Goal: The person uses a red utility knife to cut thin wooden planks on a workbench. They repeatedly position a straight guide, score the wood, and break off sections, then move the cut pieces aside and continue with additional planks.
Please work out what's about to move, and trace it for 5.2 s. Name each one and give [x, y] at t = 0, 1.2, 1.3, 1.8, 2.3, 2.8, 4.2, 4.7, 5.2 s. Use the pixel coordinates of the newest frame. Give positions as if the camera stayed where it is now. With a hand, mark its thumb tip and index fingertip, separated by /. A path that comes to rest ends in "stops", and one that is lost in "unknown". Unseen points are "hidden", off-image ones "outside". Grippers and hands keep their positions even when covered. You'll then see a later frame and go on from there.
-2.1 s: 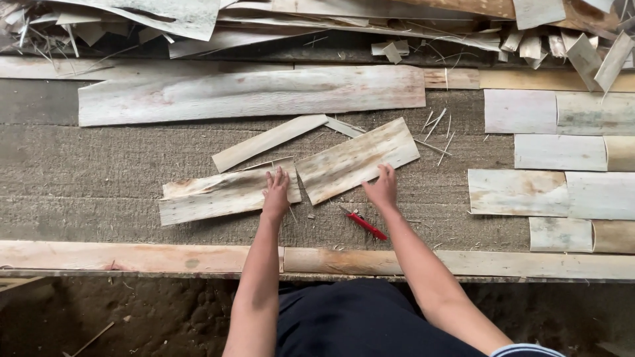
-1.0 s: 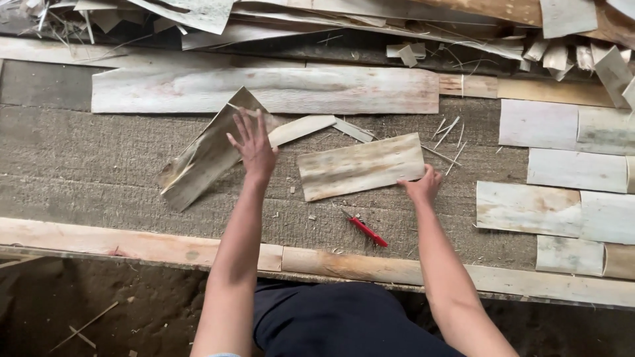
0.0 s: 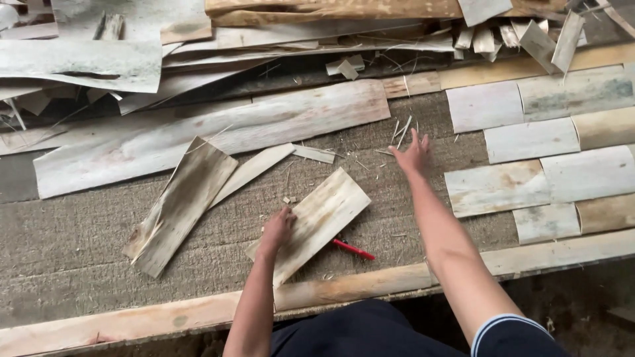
bunch of thin wood splinters: [403, 136] [396, 135] [397, 135] [396, 135] [396, 135] [393, 133] [400, 154] [383, 157] [376, 154]
right hand: [390, 149]/[413, 128] [393, 143]/[405, 138] [393, 144]/[402, 139] [397, 144]/[399, 143] [396, 145]/[398, 142] [394, 138]/[396, 136] [397, 161]/[398, 163] [380, 170]/[382, 169] [372, 161]/[376, 164]

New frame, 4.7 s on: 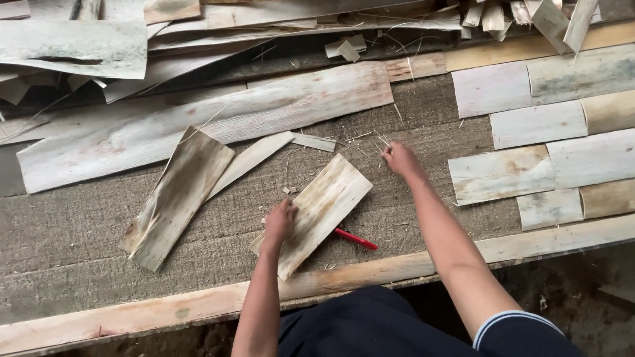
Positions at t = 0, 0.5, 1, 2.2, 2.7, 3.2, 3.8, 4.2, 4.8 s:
brown-streaked rectangular veneer piece: [314, 213] [314, 214] [314, 214] [313, 213] [311, 212] [311, 215] [298, 201] [274, 196] [278, 198]
bunch of thin wood splinters: [384, 145] [377, 142] [369, 121] [371, 136] [329, 94] [281, 45] stops
short narrow veneer offcut: [314, 142] [314, 142] [314, 142] [340, 140] [302, 4] hidden hidden hidden hidden
single thin wood splinter: [398, 113] [398, 113] [398, 113] [398, 113] [398, 113] [396, 112] [395, 28] hidden hidden
left hand: [296, 207]/[293, 205] [297, 208]/[294, 205] [297, 208]/[293, 205] [296, 208]/[295, 205] [293, 205]/[292, 208] [296, 209]/[292, 207] [267, 210]/[268, 204] [262, 238]/[248, 230] [292, 251]/[271, 246]
right hand: [381, 159]/[384, 158] [373, 150]/[377, 153] [354, 132]/[359, 138] [366, 157]/[371, 155] [355, 16]/[362, 8] [399, 120]/[402, 120] [371, 117]/[376, 113] [340, 246]/[346, 230] [337, 235]/[335, 234]

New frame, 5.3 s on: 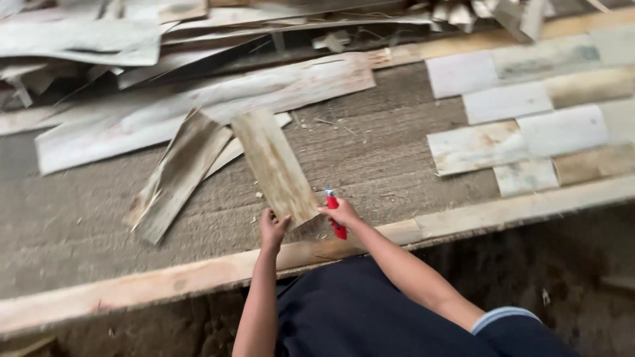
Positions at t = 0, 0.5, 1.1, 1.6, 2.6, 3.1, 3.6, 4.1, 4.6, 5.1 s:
brown-streaked rectangular veneer piece: [276, 168] [282, 151] [311, 163] [326, 186] [384, 162] [392, 155] [389, 142] [360, 143] [345, 144] [325, 143]
cracked, warped veneer piece: [179, 176] [179, 176] [179, 176] [179, 176] [179, 176] [179, 176] [179, 176] [179, 176] [172, 168] [174, 162]
red utility knife: [335, 215] [347, 213] [362, 240] [377, 252] [428, 217] [431, 213] [428, 203] [408, 197] [396, 194] [378, 190]
long white plank with pink stains: [208, 109] [208, 109] [208, 109] [208, 109] [195, 100] [197, 96] [180, 106] [101, 129] stops
left hand: [287, 213]/[278, 211] [307, 217]/[296, 201] [327, 215]/[321, 201] [307, 194]/[320, 191] [317, 104]/[304, 62] [320, 101]/[313, 55] [305, 114]/[304, 69] [211, 126]/[218, 97] [168, 162]/[157, 155] [157, 164]/[158, 163]
right hand: [319, 211]/[324, 206] [331, 201]/[337, 200] [354, 219]/[362, 223] [369, 231]/[377, 243] [423, 198]/[427, 203] [427, 191]/[429, 202] [424, 183]/[429, 189] [402, 179]/[406, 185] [388, 177]/[393, 184] [369, 173]/[375, 179]

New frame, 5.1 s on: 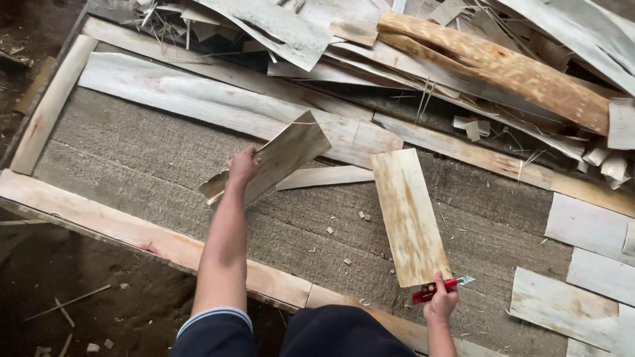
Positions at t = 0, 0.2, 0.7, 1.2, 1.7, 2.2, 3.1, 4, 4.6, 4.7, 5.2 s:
brown-streaked rectangular veneer piece: [410, 217] [399, 216] [401, 215] [411, 220] [432, 236] [450, 246] [476, 264] [505, 298] [440, 270] [429, 273] [452, 304]
cracked, warped veneer piece: [270, 160] [285, 149] [351, 16] [353, 21] stops
narrow wooden guide strip: [322, 178] [322, 178] [322, 178] [320, 177] [323, 178] [338, 201] [334, 203] [391, 228] [292, 209] stops
red utility knife: [438, 290] [431, 283] [434, 282] [445, 293] [448, 318] [451, 330] [467, 348] outside outside [479, 356] outside
left hand: [260, 159]/[260, 159] [269, 149]/[264, 151] [324, 16]/[320, 14] [328, 182]/[327, 163] [309, 190]/[313, 170] [332, 218]/[325, 219] [328, 220]/[325, 219] [386, 250]/[379, 252] [302, 217]/[291, 207] [321, 216]/[322, 218] [422, 267]/[425, 250]
right hand: [440, 271]/[442, 281] [431, 266]/[432, 273] [433, 265]/[434, 275] [443, 275]/[446, 285] [453, 299]/[453, 310] [463, 313]/[462, 323] [476, 329]/[476, 338] outside [475, 336]/[470, 345] [475, 333]/[471, 346] [513, 351]/[517, 345]

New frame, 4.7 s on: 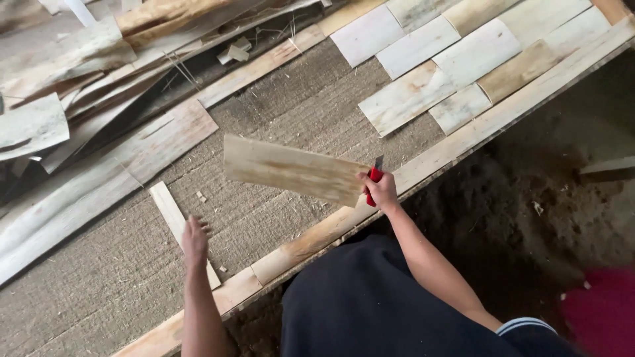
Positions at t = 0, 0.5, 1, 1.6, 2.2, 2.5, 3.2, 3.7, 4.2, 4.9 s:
brown-streaked rectangular veneer piece: [294, 171] [300, 176] [314, 153] [306, 119] [295, 92] [295, 92] [296, 89] [297, 90] [297, 88] [296, 83]
red utility knife: [374, 183] [396, 154] [397, 126] [377, 91] [365, 74] [362, 74] [366, 73] [366, 73] [367, 75] [350, 149]
left hand: [190, 217]/[201, 217] [243, 174]/[246, 161] [251, 166]/[241, 162] [260, 134]/[244, 134] [277, 133]/[252, 124] [278, 131]/[251, 124] [278, 126]/[251, 119] [277, 128]/[251, 119] [279, 127]/[252, 120] [280, 195]/[273, 186]
right hand: [357, 173]/[365, 183] [380, 157]/[375, 152] [381, 121]/[377, 116] [362, 88]/[362, 86] [355, 76]/[357, 75] [352, 76]/[354, 74] [354, 72]/[354, 70] [353, 72]/[354, 69] [354, 72]/[355, 69] [332, 148]/[338, 151]

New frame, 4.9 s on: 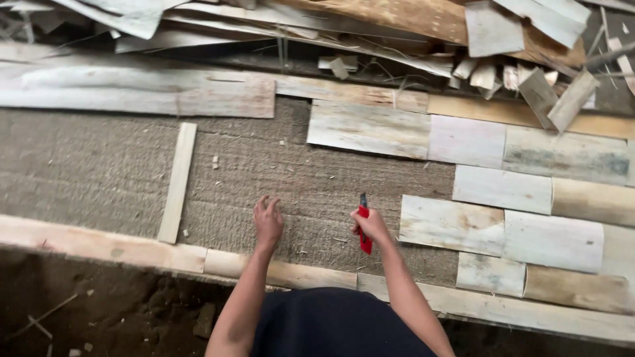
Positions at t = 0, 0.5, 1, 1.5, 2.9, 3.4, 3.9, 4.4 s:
narrow wooden guide strip: [178, 182] [192, 156] [183, 168] [169, 166] [133, 193] [93, 192] [122, 184] [157, 178]
red utility knife: [364, 226] [319, 209] [219, 102] [167, 29] [301, 209] [328, 223] [322, 223] [362, 205]
gray-green stained plank with a split: [104, 10] [104, 10] [104, 10] outside [192, 114] [214, 157] [217, 169] [231, 171]
left hand: [277, 211]/[278, 199] [201, 181]/[191, 168] [187, 171]/[181, 150] [172, 175]/[168, 155] [129, 181]/[135, 177] [93, 175]/[96, 185] [122, 177]/[125, 176] [160, 182]/[142, 155]
right hand: [350, 213]/[353, 218] [305, 201]/[306, 203] [201, 101]/[207, 103] [141, 10]/[158, 18] [291, 191]/[300, 194] [316, 206]/[324, 209] [310, 210]/[318, 212] [351, 198]/[359, 196]

